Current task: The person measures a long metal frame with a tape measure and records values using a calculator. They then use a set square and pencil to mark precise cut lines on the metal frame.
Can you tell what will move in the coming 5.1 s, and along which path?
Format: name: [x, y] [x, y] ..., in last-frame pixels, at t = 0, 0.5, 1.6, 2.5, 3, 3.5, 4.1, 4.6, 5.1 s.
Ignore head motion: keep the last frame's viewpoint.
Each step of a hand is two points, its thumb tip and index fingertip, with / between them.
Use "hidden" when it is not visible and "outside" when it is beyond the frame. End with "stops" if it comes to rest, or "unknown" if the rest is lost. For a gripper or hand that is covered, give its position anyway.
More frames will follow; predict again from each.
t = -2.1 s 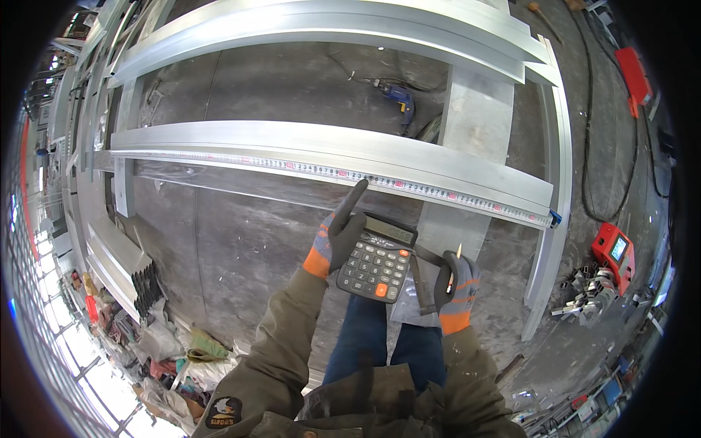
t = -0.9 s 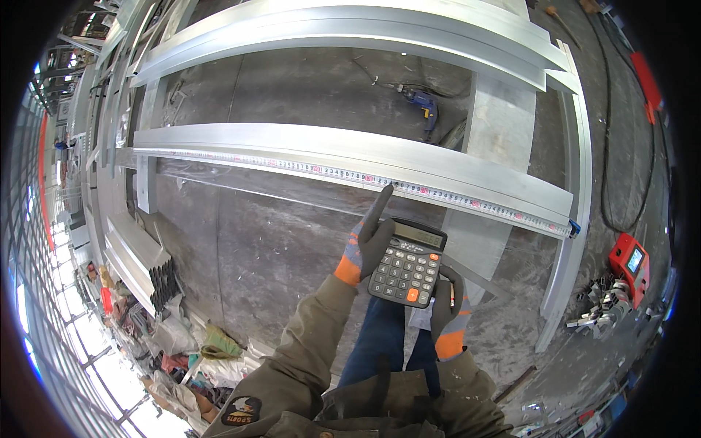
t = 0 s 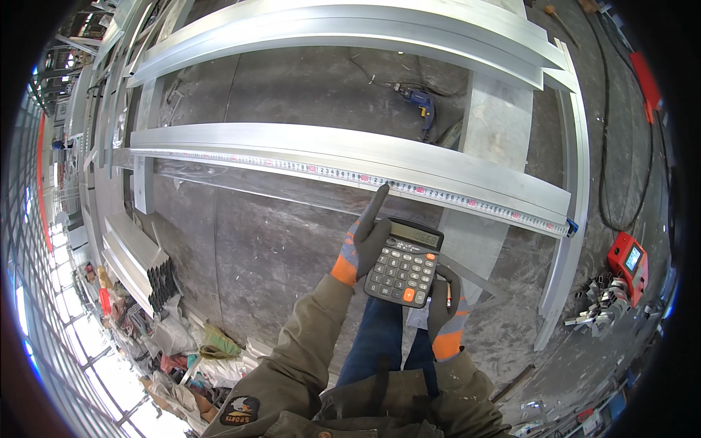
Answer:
wooden pencil: [449, 292] [447, 294] [456, 297] [465, 242] [460, 225] [459, 224] [458, 226] [463, 234] [517, 240]
right hand: [440, 283]/[435, 269] [435, 287]/[437, 270] [438, 292]/[434, 284] [456, 240]/[462, 229] [454, 219]/[456, 212] [451, 219]/[454, 211] [451, 221]/[452, 214] [454, 223]/[455, 217] [508, 240]/[513, 220]

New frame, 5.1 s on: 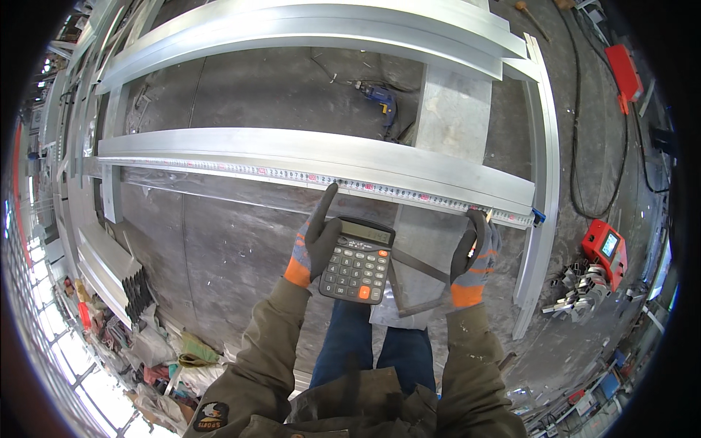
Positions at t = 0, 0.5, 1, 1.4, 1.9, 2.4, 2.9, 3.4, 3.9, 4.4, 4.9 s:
black calculator with orange keys: [357, 261] [404, 276] [409, 273] stops
wooden pencil: [479, 233] [476, 233] [473, 233] [474, 233] [475, 233] [471, 294] [449, 310] [452, 301] stops
left hand: [335, 223]/[333, 187] [391, 239]/[392, 201] [393, 235]/[393, 195] [399, 236]/[397, 198] [399, 236]/[398, 197] [400, 237]/[396, 198] stops
right hand: [470, 233]/[474, 213] [467, 234]/[471, 212] [462, 234]/[468, 212] [463, 235]/[469, 212] [466, 234]/[470, 212] [459, 289]/[455, 285] [429, 308]/[438, 302] [442, 297]/[440, 285] [434, 297]/[434, 285] [433, 298]/[434, 284] [440, 295]/[440, 282]

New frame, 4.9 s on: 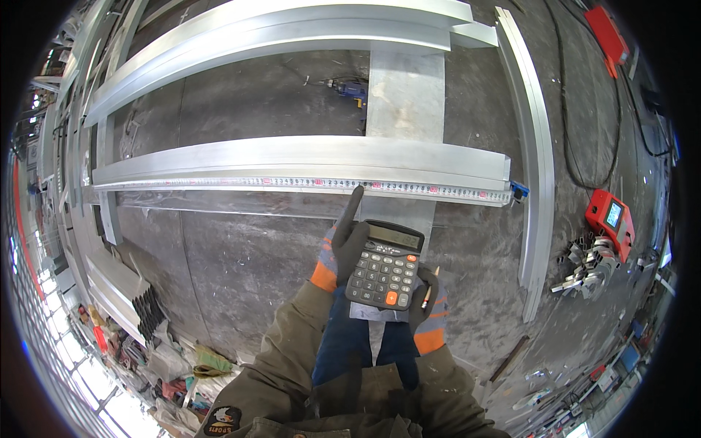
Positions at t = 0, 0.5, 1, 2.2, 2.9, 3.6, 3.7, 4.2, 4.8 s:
wooden pencil: [430, 288] [462, 256] [415, 213] [412, 213] [453, 244] [428, 277] stops
right hand: [422, 285]/[421, 271] [454, 248]/[453, 234] [407, 207]/[406, 198] [403, 209]/[404, 199] [448, 237]/[445, 227] [417, 272]/[422, 255] [414, 275]/[420, 257] [410, 279]/[417, 258] [407, 279]/[415, 259]

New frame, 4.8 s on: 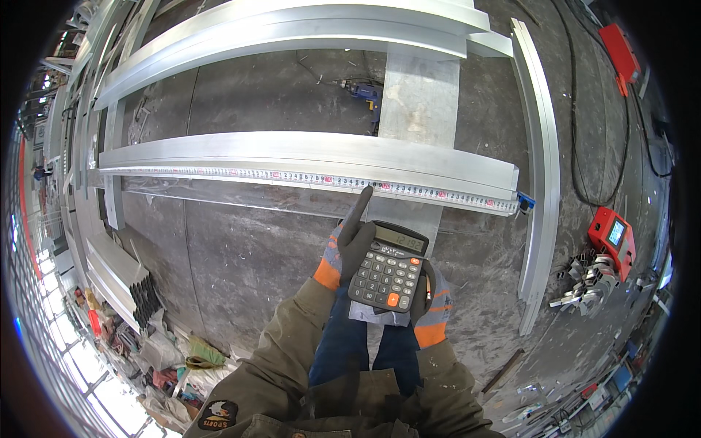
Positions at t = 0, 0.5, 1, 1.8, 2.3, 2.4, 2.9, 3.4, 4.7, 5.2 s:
black calculator with orange keys: [389, 267] [389, 267] [389, 268] [387, 266] [388, 266] [388, 265] [390, 249] [391, 243] [394, 258] [390, 261]
wooden pencil: [428, 286] [429, 285] [428, 285] [429, 303] [429, 302] [429, 302] hidden hidden [453, 317] [451, 314]
left hand: [368, 229]/[366, 191] [369, 228]/[366, 189] [369, 229]/[366, 191] [369, 228]/[365, 190] [370, 225]/[365, 186] [369, 227]/[364, 191] [377, 221]/[371, 193] [378, 211]/[366, 182] [375, 221]/[365, 182] [379, 223]/[372, 186]
right hand: [409, 283]/[418, 264] [409, 283]/[418, 262] [413, 280]/[420, 262] [407, 304]/[415, 287] [414, 298]/[416, 285] [415, 298]/[415, 286] [421, 254]/[415, 251] [430, 237]/[424, 234] [441, 307]/[431, 308] [439, 304]/[427, 302]

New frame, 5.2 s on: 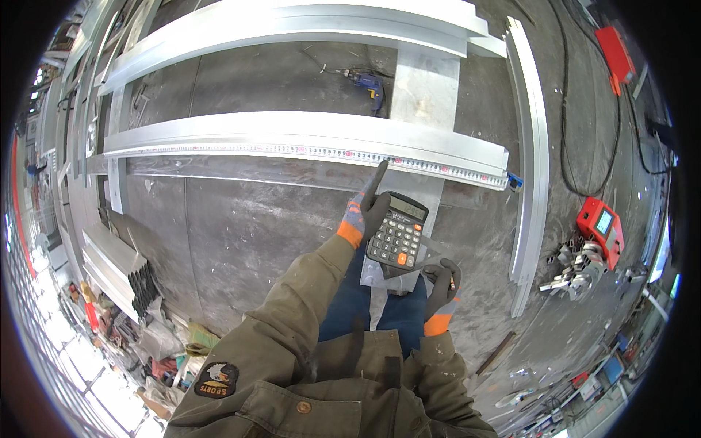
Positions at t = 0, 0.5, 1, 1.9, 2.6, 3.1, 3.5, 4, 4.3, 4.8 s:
wooden pencil: [452, 280] [458, 289] [472, 277] [461, 269] [432, 272] [430, 273] [432, 272] [481, 236] [478, 199] [456, 196]
right hand: [441, 271]/[430, 269] [453, 275]/[449, 266] [460, 268]/[452, 263] [465, 262]/[449, 259] [428, 262]/[413, 272] [424, 264]/[411, 271] [427, 264]/[415, 272] [481, 228]/[470, 228] [470, 192]/[471, 186] [450, 189]/[450, 184]

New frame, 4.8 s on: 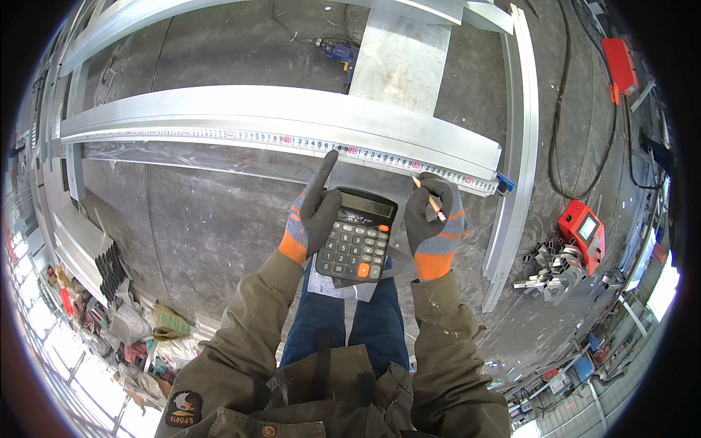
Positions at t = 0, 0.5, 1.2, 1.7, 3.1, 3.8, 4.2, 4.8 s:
wooden pencil: [429, 199] [428, 197] [427, 195] [412, 277] [421, 293] [438, 272] [438, 224] [461, 207]
right hand: [422, 189]/[424, 182] [420, 187]/[423, 181] [419, 187]/[421, 182] [395, 267]/[392, 267] [411, 279]/[402, 276] [436, 263]/[424, 257] [433, 221]/[438, 209] [455, 199]/[458, 192]

